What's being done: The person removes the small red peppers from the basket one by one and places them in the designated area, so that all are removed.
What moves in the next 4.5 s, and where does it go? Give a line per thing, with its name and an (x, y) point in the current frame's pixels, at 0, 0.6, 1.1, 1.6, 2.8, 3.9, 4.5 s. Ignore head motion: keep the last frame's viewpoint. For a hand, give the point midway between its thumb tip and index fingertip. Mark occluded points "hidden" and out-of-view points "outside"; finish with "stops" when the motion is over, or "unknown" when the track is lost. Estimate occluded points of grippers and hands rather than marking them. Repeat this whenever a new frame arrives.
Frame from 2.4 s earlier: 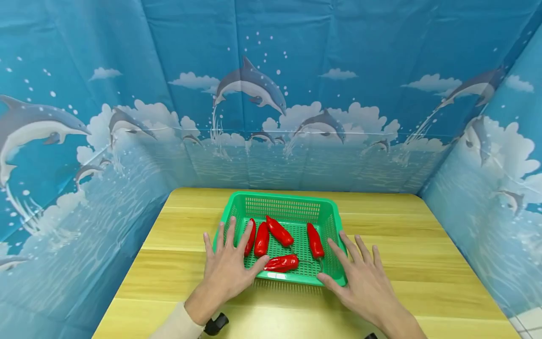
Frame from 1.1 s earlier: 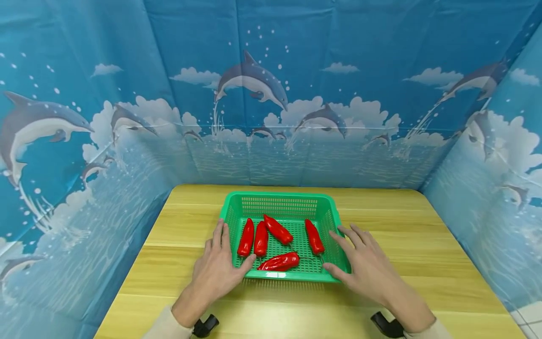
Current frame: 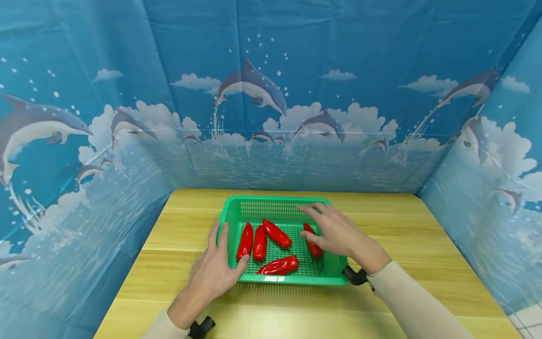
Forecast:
right hand: (306, 222) (294, 219) (289, 219) (284, 222) (278, 228) (278, 233) (278, 232)

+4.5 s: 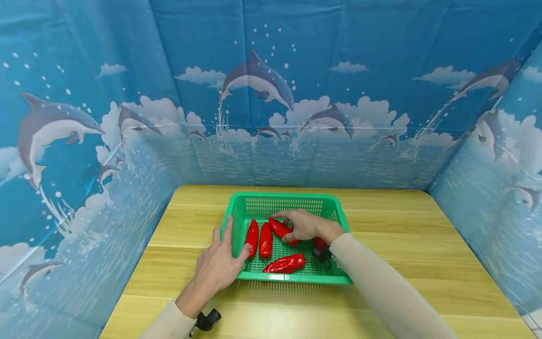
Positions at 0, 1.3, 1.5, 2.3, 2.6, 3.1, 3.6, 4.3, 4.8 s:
small red pepper: (283, 232) (293, 223) (297, 220) (311, 214) (316, 212) (323, 207) (336, 204) (353, 204) (357, 207)
right hand: (285, 229) (295, 220) (300, 218) (314, 212) (318, 210) (329, 207) (341, 203) (359, 204) (363, 206)

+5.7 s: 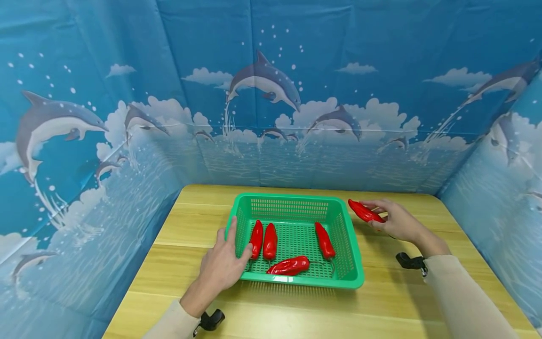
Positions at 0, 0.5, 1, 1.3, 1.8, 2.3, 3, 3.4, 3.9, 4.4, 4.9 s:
small red pepper: (366, 213) (366, 215) (367, 219) (367, 222) (371, 225) (375, 230) (377, 230) (378, 232) (375, 236) stops
right hand: (372, 213) (374, 215) (375, 218) (376, 221) (381, 226) (382, 228) (380, 227) (381, 226) (379, 224) (374, 222) (370, 221)

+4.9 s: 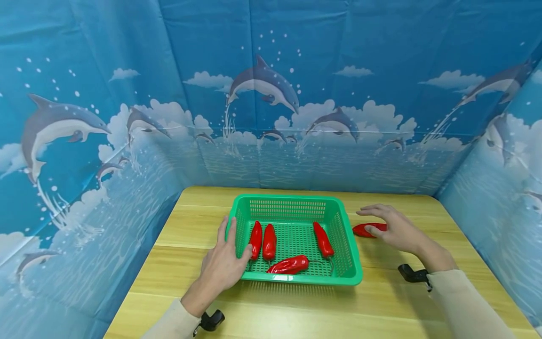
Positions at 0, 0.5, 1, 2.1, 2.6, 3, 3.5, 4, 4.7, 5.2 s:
right hand: (368, 221) (365, 221) (359, 220) (346, 226) (340, 226) (331, 227) (322, 228) (315, 231) (305, 237) (303, 249)

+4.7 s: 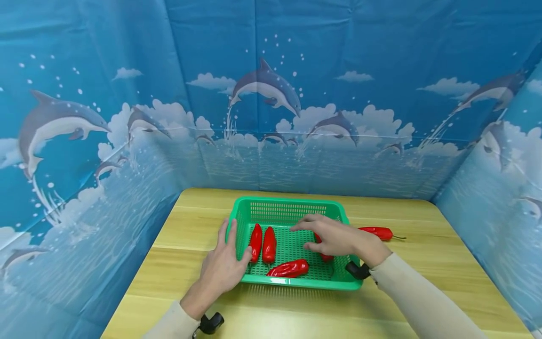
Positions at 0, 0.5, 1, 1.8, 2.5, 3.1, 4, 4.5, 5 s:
small red pepper: (290, 268) (290, 268) (290, 268) (290, 268) (287, 270) (287, 268) (293, 257) (298, 250) (304, 249)
right hand: (305, 240) (303, 252) (299, 258) (293, 267) (294, 272) (296, 271) (303, 257) (308, 250) (313, 248)

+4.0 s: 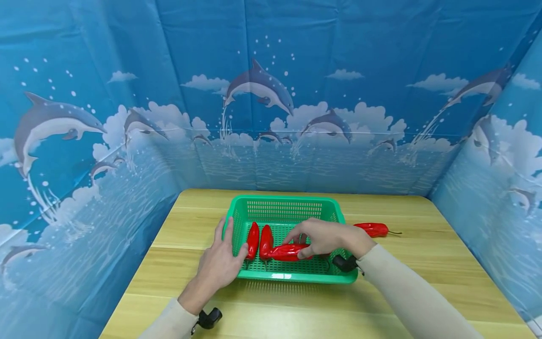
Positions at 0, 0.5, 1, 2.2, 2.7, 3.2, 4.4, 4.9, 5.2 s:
small red pepper: (289, 252) (293, 246) (299, 245) (308, 233) (316, 232) (322, 231) (341, 229) (349, 229) (354, 229)
right hand: (299, 253) (303, 246) (308, 244) (317, 233) (324, 233) (331, 231) (349, 228) (358, 229) (363, 229)

